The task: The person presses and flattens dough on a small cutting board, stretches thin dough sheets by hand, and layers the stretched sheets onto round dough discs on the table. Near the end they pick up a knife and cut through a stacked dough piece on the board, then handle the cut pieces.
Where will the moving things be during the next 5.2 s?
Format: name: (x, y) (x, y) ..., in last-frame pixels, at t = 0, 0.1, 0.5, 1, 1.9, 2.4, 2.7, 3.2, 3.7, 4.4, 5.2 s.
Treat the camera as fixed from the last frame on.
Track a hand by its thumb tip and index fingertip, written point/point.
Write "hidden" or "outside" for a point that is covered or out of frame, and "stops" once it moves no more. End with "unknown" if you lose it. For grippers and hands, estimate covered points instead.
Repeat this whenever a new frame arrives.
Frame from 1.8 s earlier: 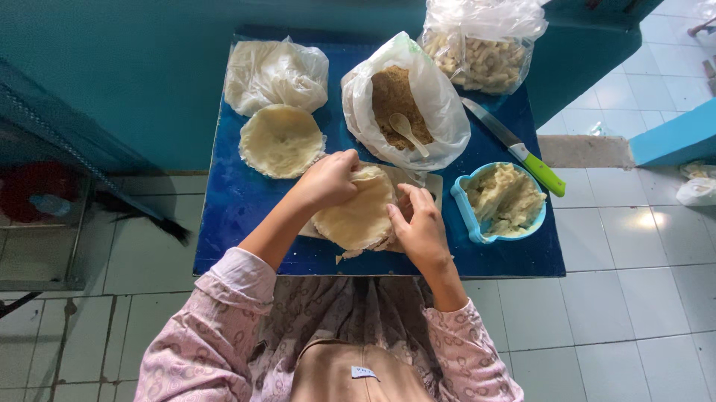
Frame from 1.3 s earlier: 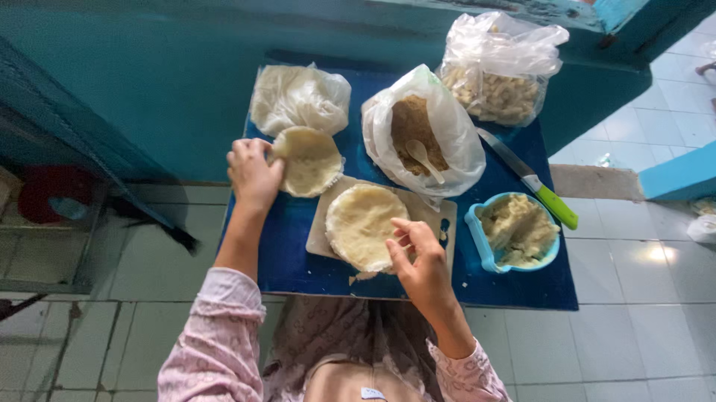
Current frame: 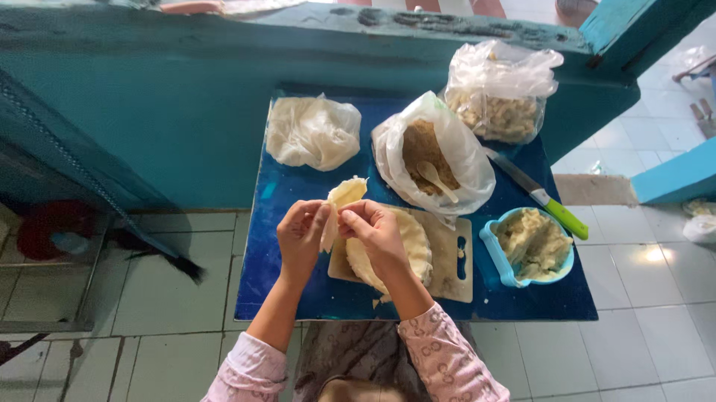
thin round dough sheet: (340, 205) (342, 210) (343, 211) (349, 214) (341, 224) (337, 237) (278, 248) (292, 253) (309, 252) (308, 243) (308, 243)
thin round dough sheet: hidden hidden hidden hidden hidden (367, 240) (376, 239) (402, 218) (387, 242) (404, 217) (389, 249)
left hand: (326, 209)/(327, 207) (327, 210)/(328, 208) (332, 215)/(332, 209) (347, 230)/(337, 220) (311, 221)/(311, 205) (310, 226)/(319, 216) (241, 228)/(250, 221) (275, 236)/(280, 232) (296, 230)/(278, 208) (395, 227)/(408, 204) (366, 267)/(369, 259)
right hand: (347, 212)/(341, 213) (346, 222)/(341, 221) (347, 225)/(339, 226) (354, 223)/(348, 225) (376, 221)/(376, 217) (389, 225)/(383, 221) (429, 219)/(415, 213) (399, 243)/(387, 234) (403, 219)/(400, 213) (429, 202)/(419, 196) (412, 276)/(409, 268)

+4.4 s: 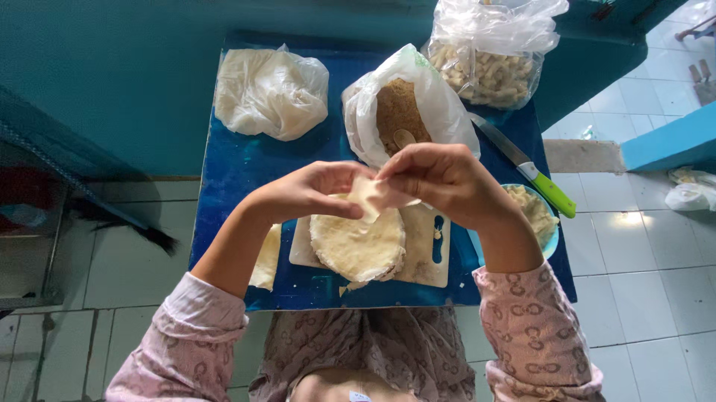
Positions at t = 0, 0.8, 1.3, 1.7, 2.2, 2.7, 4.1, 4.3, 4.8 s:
thin round dough sheet: (266, 257) (266, 257) (266, 257) (266, 257) (266, 257) (254, 245) (313, 268) (311, 267) (294, 294)
thin round dough sheet: (371, 199) (357, 232) stops
left hand: (358, 212)/(376, 183) (327, 256)/(330, 247) (315, 241)/(322, 229) (322, 214)/(319, 208) (330, 214)/(329, 198) (245, 239)/(224, 229) (317, 284)/(320, 282) (316, 289)/(322, 284) (255, 286)/(269, 287)
right hand: (397, 184)/(385, 177) (381, 264)/(377, 256) (366, 216)/(363, 209) (352, 197)/(348, 191) (354, 191)/(350, 183) (389, 239)/(388, 225) (327, 297)/(327, 282) (327, 299)/(330, 278) (340, 281)/(327, 263)

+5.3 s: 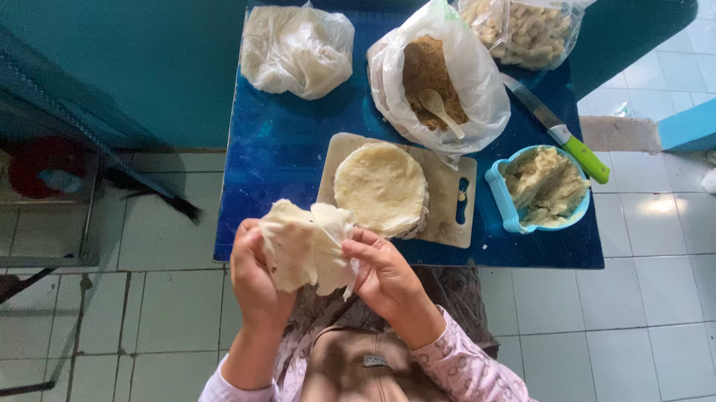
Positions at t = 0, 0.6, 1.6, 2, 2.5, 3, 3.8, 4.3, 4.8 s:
thin round dough sheet: (290, 246) (197, 241) (279, 218) (279, 218) (279, 218) (279, 218) (385, 209) (379, 191) (379, 190)
thin round dough sheet: (335, 248) (439, 226) (381, 177) (388, 177) (383, 180) (387, 155) (387, 155) hidden hidden
left hand: (252, 232)/(268, 232) (145, 227)/(161, 215) (347, 216)/(356, 204) (349, 218)/(354, 210) (346, 220)/(355, 210) (332, 210)/(341, 196) (345, 203)/(349, 182) (357, 164)/(347, 127) (350, 160)/(343, 124)
right hand: (348, 243)/(341, 232) (471, 215)/(464, 193) (392, 231)/(381, 216) (409, 229)/(400, 219) (416, 185)/(426, 187) (372, 222)/(369, 187) (420, 189)/(416, 176) (403, 168)/(402, 162) (408, 163)/(411, 154)

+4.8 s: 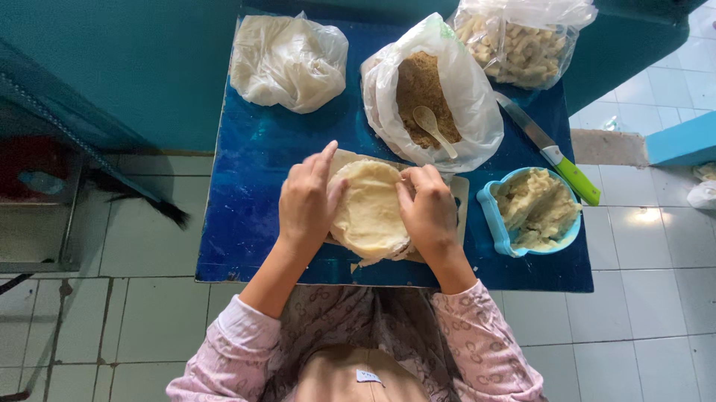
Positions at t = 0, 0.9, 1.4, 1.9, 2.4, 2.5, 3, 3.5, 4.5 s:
knife with green handle: (547, 150) (547, 150) (553, 150) (606, 160) (660, 200) (651, 211) (424, 264) (371, 224) (368, 220)
thick stack of round dough sheets: (370, 210) (378, 210) (375, 212) (373, 214) (372, 208) (362, 197) stops
left hand: (341, 179)/(334, 143) (347, 196)/(332, 162) (351, 194)/(344, 173) (359, 189)/(356, 175) (355, 171)/(350, 167) (346, 166)/(340, 162) (324, 184)/(300, 163) (321, 190)/(300, 171) (345, 189)/(335, 156)
right hand: (400, 183)/(404, 174) (585, 154)/(581, 146) (571, 188)/(571, 157) (611, 199)/(621, 169) (636, 258)/(624, 227) (622, 272)/(609, 239) (428, 306)/(437, 256) (375, 271)/(375, 225) (374, 246)/(371, 210)

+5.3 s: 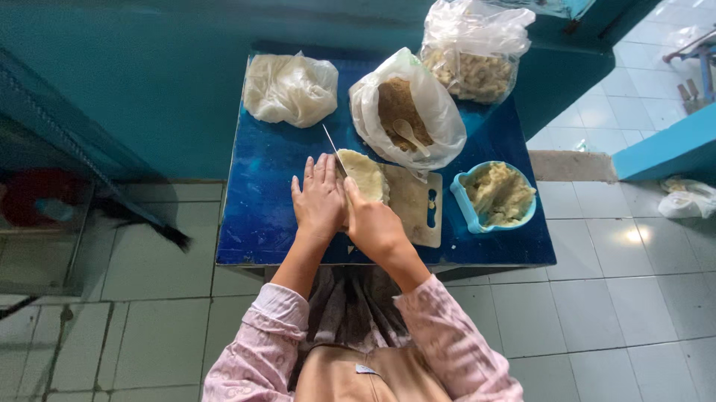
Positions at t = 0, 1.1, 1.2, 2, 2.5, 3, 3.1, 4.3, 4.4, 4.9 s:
knife with green handle: (348, 179) (357, 201) (359, 211) (362, 210) (363, 214) (362, 212) (359, 209) (360, 213) (360, 209) (364, 221)
left hand: (341, 178)/(332, 151) (342, 193)/(334, 165) (343, 196)/(334, 167) (346, 197)/(335, 167) (347, 208)/(337, 176) (350, 209)/(339, 180) stops
right hand: (354, 213)/(353, 180) (362, 232)/(360, 200) (366, 245)/(366, 211) (366, 240)/(364, 207) (372, 259)/(370, 224) (368, 245)/(363, 210) (366, 249)/(362, 214) (369, 256)/(366, 220) (369, 252)/(366, 215) (373, 259)/(369, 223)

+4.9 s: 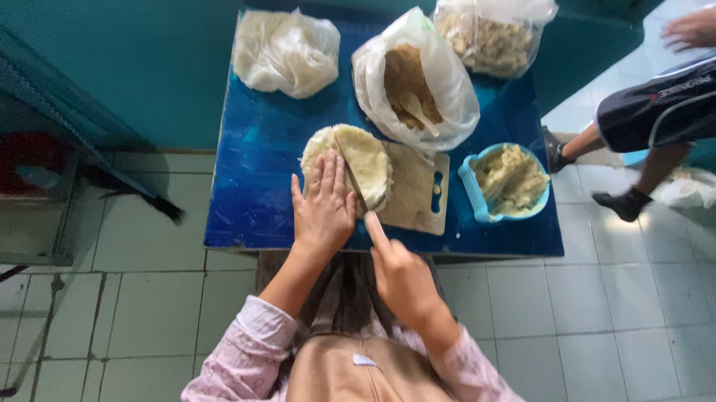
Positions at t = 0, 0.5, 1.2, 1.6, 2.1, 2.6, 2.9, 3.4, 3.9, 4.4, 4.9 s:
knife with green handle: (365, 207) (375, 230) (351, 194) (367, 216) (364, 192) (397, 257) (543, 226) (535, 124) (515, 118) stops
thick stack of round dough sheets: (347, 170) (347, 170) (347, 170) (347, 170) (347, 170) (347, 170) (347, 170) (347, 170) (348, 169) (365, 165) (365, 165)
half-moon stack of dough sheets: hidden hidden hidden hidden hidden hidden (332, 172) (332, 172) (331, 172) (333, 174) (338, 277)
left hand: (352, 194)/(338, 158) (351, 193)/(336, 157) (351, 193)/(334, 156) (351, 195)/(336, 157) (350, 193)/(340, 157) (347, 195)/(338, 158) (333, 169)/(327, 150) (332, 148)/(315, 130) (333, 152)/(315, 145) (336, 180)/(326, 162) (340, 282)/(351, 252)
right hand: (372, 248)/(370, 209) (384, 277)/(380, 236) (368, 242)/(364, 205) (381, 272)/(378, 232) (374, 239)/(369, 202) (411, 313)/(403, 267) (544, 280)/(558, 244) (544, 157)/(548, 129) (553, 135)/(556, 117) (455, 200)/(464, 168) (371, 261)/(367, 254)

